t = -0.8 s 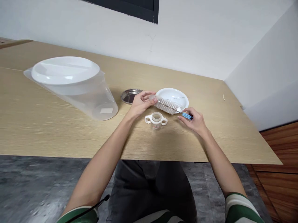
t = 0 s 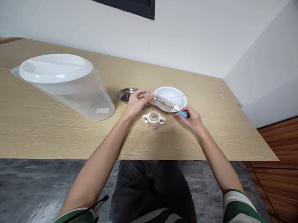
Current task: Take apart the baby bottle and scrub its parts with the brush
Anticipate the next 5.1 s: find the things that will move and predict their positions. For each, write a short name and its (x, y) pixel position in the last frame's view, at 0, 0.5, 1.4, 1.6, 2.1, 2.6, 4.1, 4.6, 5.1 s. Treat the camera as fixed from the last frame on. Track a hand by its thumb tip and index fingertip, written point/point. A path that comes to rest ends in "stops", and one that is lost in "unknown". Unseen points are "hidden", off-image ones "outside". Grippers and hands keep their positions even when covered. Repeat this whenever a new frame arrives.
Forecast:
left hand: (154, 95)/(150, 94) (155, 100)/(151, 93) (155, 99)/(151, 94) (156, 102)/(152, 94) (153, 96)/(151, 93) (156, 103)/(153, 94) (148, 91)/(145, 90) (149, 95)/(147, 90) (148, 93)/(144, 88)
right hand: (177, 115)/(180, 112) (179, 114)/(181, 112) (179, 114)/(183, 112) (180, 114)/(183, 112) (176, 116)/(180, 112) (179, 114)/(181, 114) (183, 110)/(187, 103) (189, 107)/(188, 114) (184, 110)/(185, 110)

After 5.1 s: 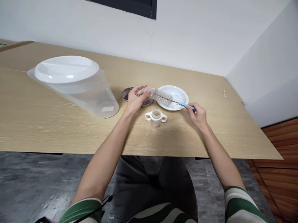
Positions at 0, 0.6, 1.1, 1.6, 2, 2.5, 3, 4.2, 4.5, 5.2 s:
bottle brush with blue handle: (169, 100) (170, 102) (172, 105) (177, 99) (178, 97) (181, 91) (182, 92) (180, 93) (176, 96) (179, 94)
clear plastic bottle cap: (148, 93) (149, 94) (151, 93) (142, 89) (144, 88) (152, 90) (154, 92) (152, 87) (152, 87) (154, 92)
left hand: (150, 91)/(147, 86) (153, 93)/(149, 88) (152, 96)/(148, 84) (136, 80)/(142, 82) (140, 82)/(142, 80) (151, 92)/(148, 93) (152, 94)/(149, 95) (151, 89)/(149, 89) (151, 90)/(152, 93) (154, 97)/(153, 85)
right hand: (186, 108)/(187, 108) (183, 109)/(183, 109) (181, 112)/(180, 114) (185, 108)/(185, 112) (186, 107)/(186, 111) (188, 107)/(187, 105) (189, 106)/(186, 100) (188, 107)/(185, 102) (184, 110)/(181, 104) (188, 108)/(185, 103)

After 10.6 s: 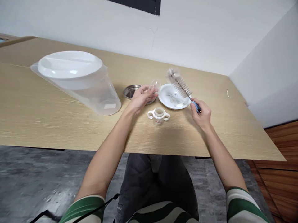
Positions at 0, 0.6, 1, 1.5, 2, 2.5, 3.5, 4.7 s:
bottle brush with blue handle: (184, 91) (182, 94) (178, 96) (177, 97) (177, 97) (180, 95) (183, 93) (180, 95)
left hand: (155, 88)/(155, 89) (158, 97)/(152, 84) (156, 92)/(152, 82) (157, 93)/(152, 84) (156, 90)/(152, 84) (156, 92)/(152, 84) (159, 94)/(156, 87) (160, 93)/(157, 89)
right hand: (192, 105)/(190, 100) (190, 106)/(188, 101) (187, 108)/(185, 104) (187, 109)/(184, 104) (187, 109)/(183, 104) (189, 107)/(186, 102) (191, 105)/(189, 101) (188, 108)/(186, 103)

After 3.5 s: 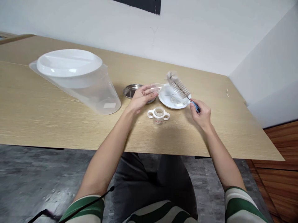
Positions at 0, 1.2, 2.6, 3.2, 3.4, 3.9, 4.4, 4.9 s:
left hand: (159, 93)/(157, 87) (160, 92)/(157, 89) (159, 97)/(155, 85) (158, 92)/(153, 86) (156, 90)/(152, 85) (157, 94)/(150, 86) (159, 94)/(154, 88) (159, 98)/(153, 85)

